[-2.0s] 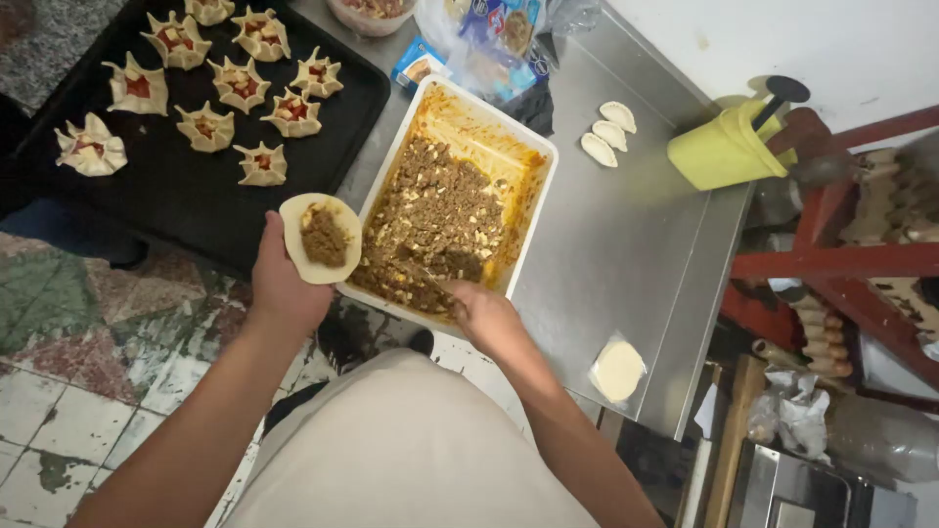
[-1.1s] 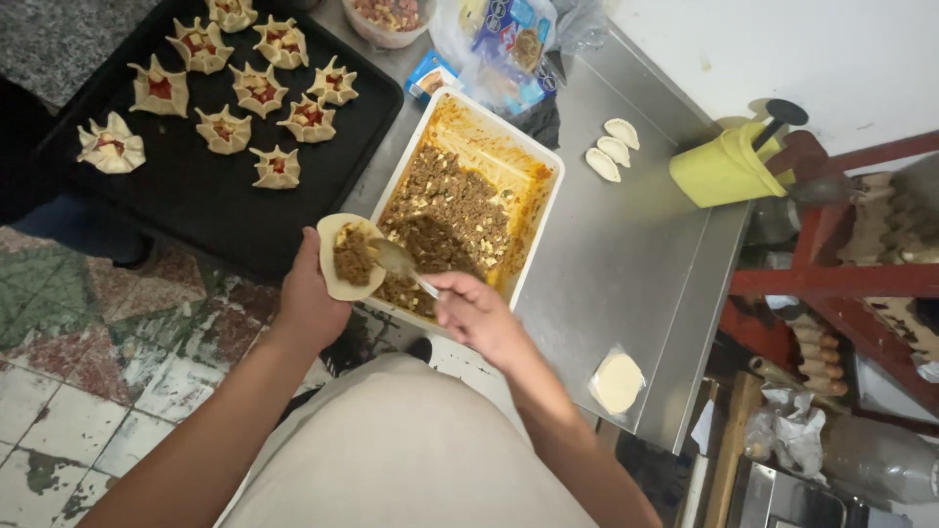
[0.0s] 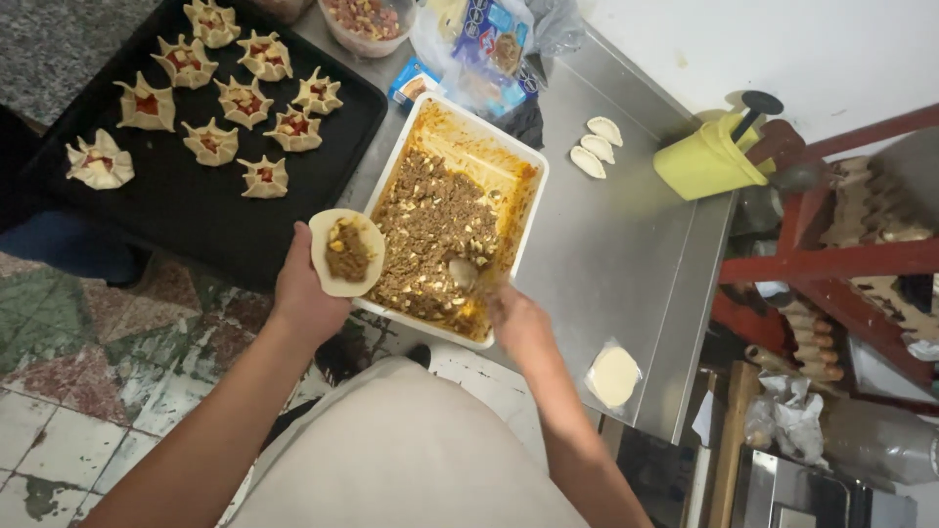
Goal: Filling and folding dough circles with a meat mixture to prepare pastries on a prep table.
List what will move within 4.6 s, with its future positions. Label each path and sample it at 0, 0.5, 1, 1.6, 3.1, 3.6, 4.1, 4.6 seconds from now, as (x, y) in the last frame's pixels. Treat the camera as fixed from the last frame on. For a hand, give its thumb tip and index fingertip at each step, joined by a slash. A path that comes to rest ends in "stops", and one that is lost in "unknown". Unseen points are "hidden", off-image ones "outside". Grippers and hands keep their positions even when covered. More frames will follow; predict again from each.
meat-filled dough circle: (346, 252) (399, 271) (424, 268) (447, 265) (436, 283) (441, 285) (441, 287) (446, 293)
left hand: (302, 226)/(345, 221) (369, 232)/(410, 237) (405, 254)/(416, 234) (435, 273)/(440, 248) (417, 267)/(429, 261) (437, 265)/(443, 259) (434, 264)/(436, 263) (441, 261)/(445, 264)
right hand: (492, 305)/(492, 303) (431, 262)/(428, 269) (438, 275)/(439, 268) (436, 270)/(444, 266) (452, 281)/(454, 276) (450, 278)/(441, 266) (447, 281)/(439, 269) (441, 277)/(435, 267)

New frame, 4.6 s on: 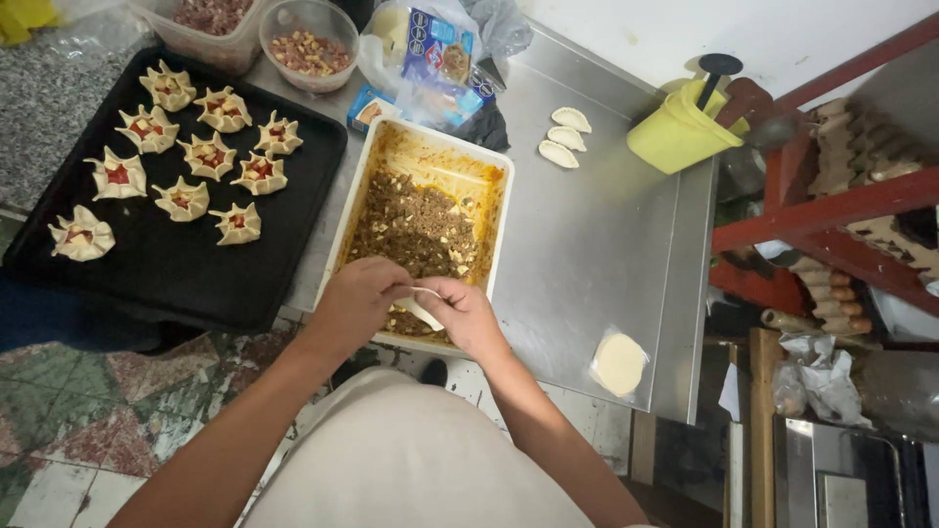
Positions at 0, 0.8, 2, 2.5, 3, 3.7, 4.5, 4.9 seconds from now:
meat-filled dough circle: (420, 307) (430, 309) (423, 303) (410, 316) (402, 332) (396, 315) stops
left hand: (410, 277)/(414, 279) (419, 281)/(416, 280) (424, 288)/(419, 257) (416, 305)/(419, 294) (414, 298)/(417, 310) (396, 283)/(403, 288) (380, 276)/(387, 280) (405, 303)/(387, 280)
right hand: (413, 292)/(406, 283) (425, 286)/(423, 281) (432, 278)/(432, 273) (423, 286)/(418, 274) (414, 303)/(414, 277) (406, 300)/(412, 289) (405, 300)/(410, 292) (410, 298)/(417, 288)

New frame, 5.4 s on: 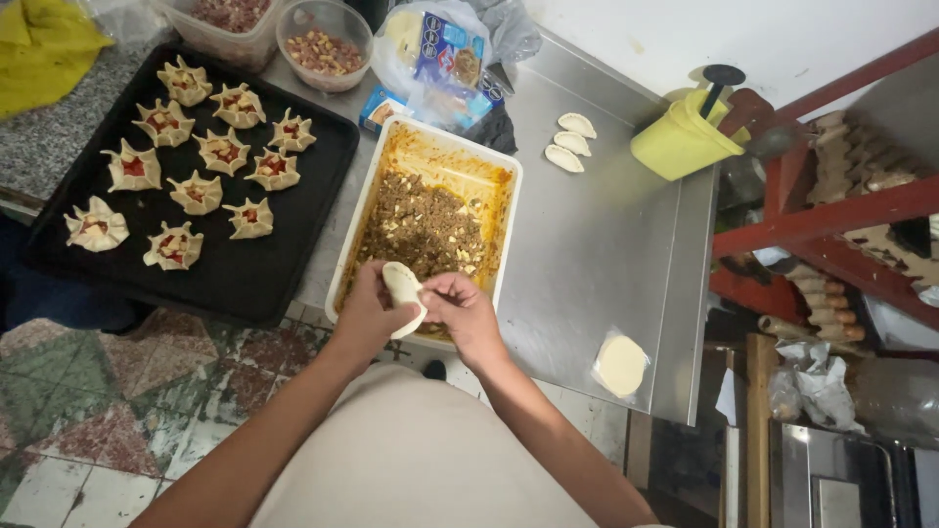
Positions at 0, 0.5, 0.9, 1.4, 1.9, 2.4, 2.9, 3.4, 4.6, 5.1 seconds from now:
meat-filled dough circle: (403, 298) (399, 293) (400, 291) (398, 289) (397, 284) (401, 278) (401, 268) (393, 266) (543, 252) (552, 171)
left hand: (418, 305)/(395, 270) (412, 305)/(383, 265) (414, 306)/(383, 260) (415, 302)/(381, 261) (413, 302)/(380, 257) (413, 304)/(376, 253) (416, 298)/(380, 247) (408, 290)/(367, 249) (452, 288)/(449, 263) unknown
right hand: (418, 298)/(425, 287) (416, 298)/(422, 288) (420, 295)/(429, 277) (416, 294)/(429, 277) (418, 294)/(430, 278) (424, 291)/(435, 283) (423, 294)/(438, 284) (421, 295)/(430, 291) (531, 270)/(539, 249) (545, 174)/(545, 168)

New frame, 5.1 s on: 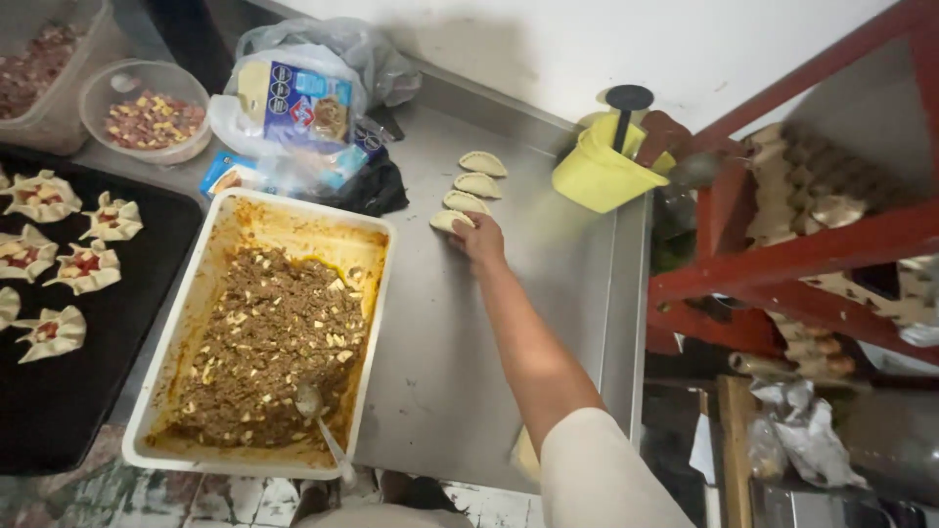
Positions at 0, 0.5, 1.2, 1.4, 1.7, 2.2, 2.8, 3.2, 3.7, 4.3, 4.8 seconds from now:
stack of dough circles: (525, 453) (525, 453) (495, 490) (472, 498) (485, 472) (524, 438) (501, 461) (517, 463) stops
dough circle: hidden hidden hidden hidden hidden hidden (522, 440) (524, 500) (493, 438) (536, 389) (585, 497)
clear plastic separator sheet: hidden hidden hidden hidden hidden hidden hidden hidden hidden (466, 353) (377, 194)
right hand: (454, 221)/(456, 213) (514, 332)/(523, 311) (513, 488)/(513, 464) (509, 481)/(483, 457) (532, 453)/(501, 435) (589, 421)/(526, 399) (515, 464)/(516, 420) (543, 441)/(529, 415) (520, 415)/(503, 398) (563, 399)/(562, 382) (613, 508)/(607, 491)

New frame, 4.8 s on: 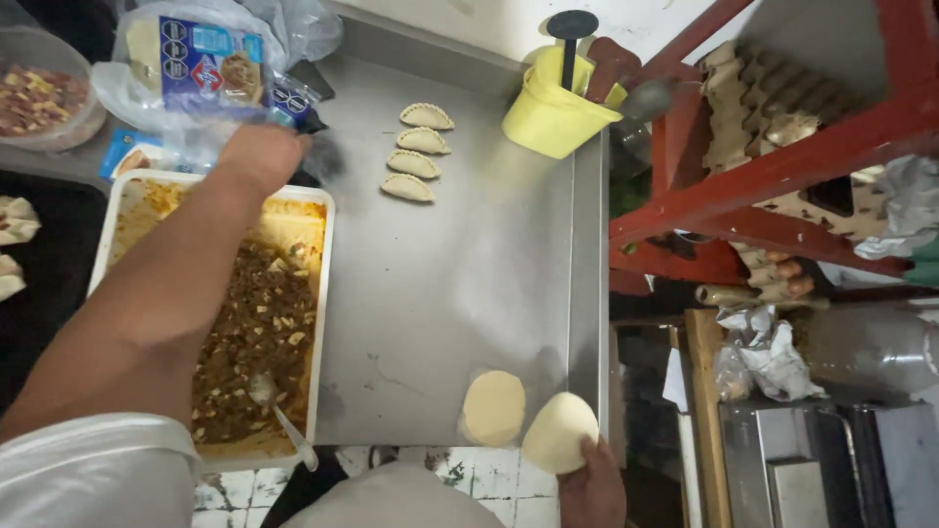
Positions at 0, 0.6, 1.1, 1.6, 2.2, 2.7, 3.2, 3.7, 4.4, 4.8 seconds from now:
metal spoon: (280, 415) (280, 415) (290, 401) (299, 388) (212, 417) (196, 399) (147, 361) (166, 375) (225, 429) (186, 433)
dough circle: (560, 433) (480, 390) (248, 485) outside (80, 503) (79, 483) (154, 344) (118, 362) (62, 447) (71, 449)
left hand: (280, 157)/(296, 153) (243, 209)/(254, 160) (206, 484)/(254, 441) outside/(77, 493) (14, 497)/(64, 469) outside/(61, 452) (71, 333)/(127, 311) (46, 354)/(100, 325) outside/(34, 435) outside/(49, 428)
right hand: (587, 439)/(582, 424) (494, 382)/(485, 393) (308, 410)/(301, 389) (322, 392)/(336, 396) (232, 426)/(227, 412) (248, 405)/(234, 394) (200, 417)/(187, 376) (225, 417)/(204, 381) (261, 421)/(247, 418) (239, 422)/(231, 411)

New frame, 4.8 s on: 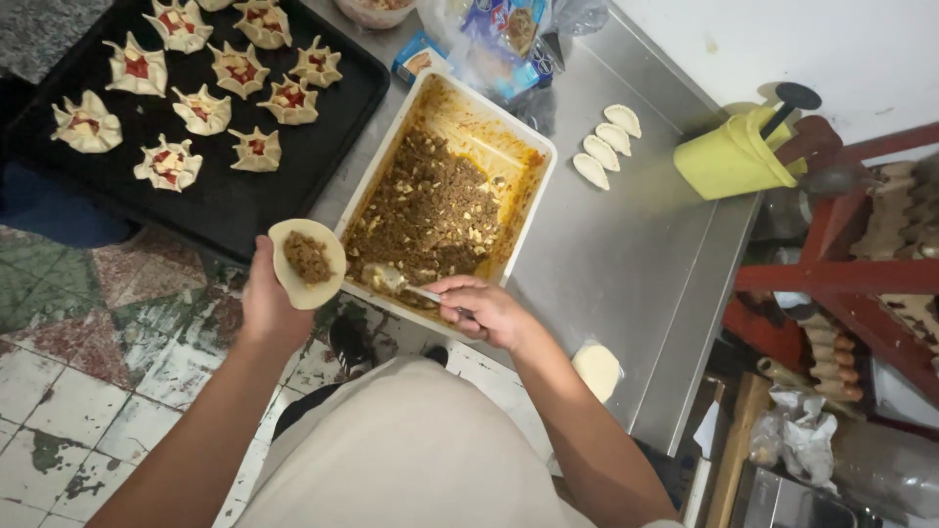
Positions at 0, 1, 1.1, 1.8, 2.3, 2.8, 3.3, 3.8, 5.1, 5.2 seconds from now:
metal spoon: (406, 286) (427, 234) (467, 244) (466, 313) stops
dough circle: (307, 263) (366, 221) (351, 227) (422, 255) (458, 260) (469, 260) (447, 275) stops
left hand: (263, 239)/(290, 240) (321, 188)/(358, 186) (315, 190)/(352, 189) (391, 225)/(425, 227) (441, 250)/(454, 233) (456, 258)/(469, 238) (430, 259)/(440, 258) (449, 268)/(456, 254) (448, 254)/(449, 245) (448, 254)/(450, 245)
right hand: (443, 296)/(432, 286) (471, 291)/(446, 247) (495, 291)/(481, 257) (461, 247)/(454, 252) (453, 265)/(465, 264) (451, 260)/(459, 254) (467, 281)/(470, 276) (469, 273)/(467, 264) (465, 279)/(472, 253) (477, 279)/(474, 254)

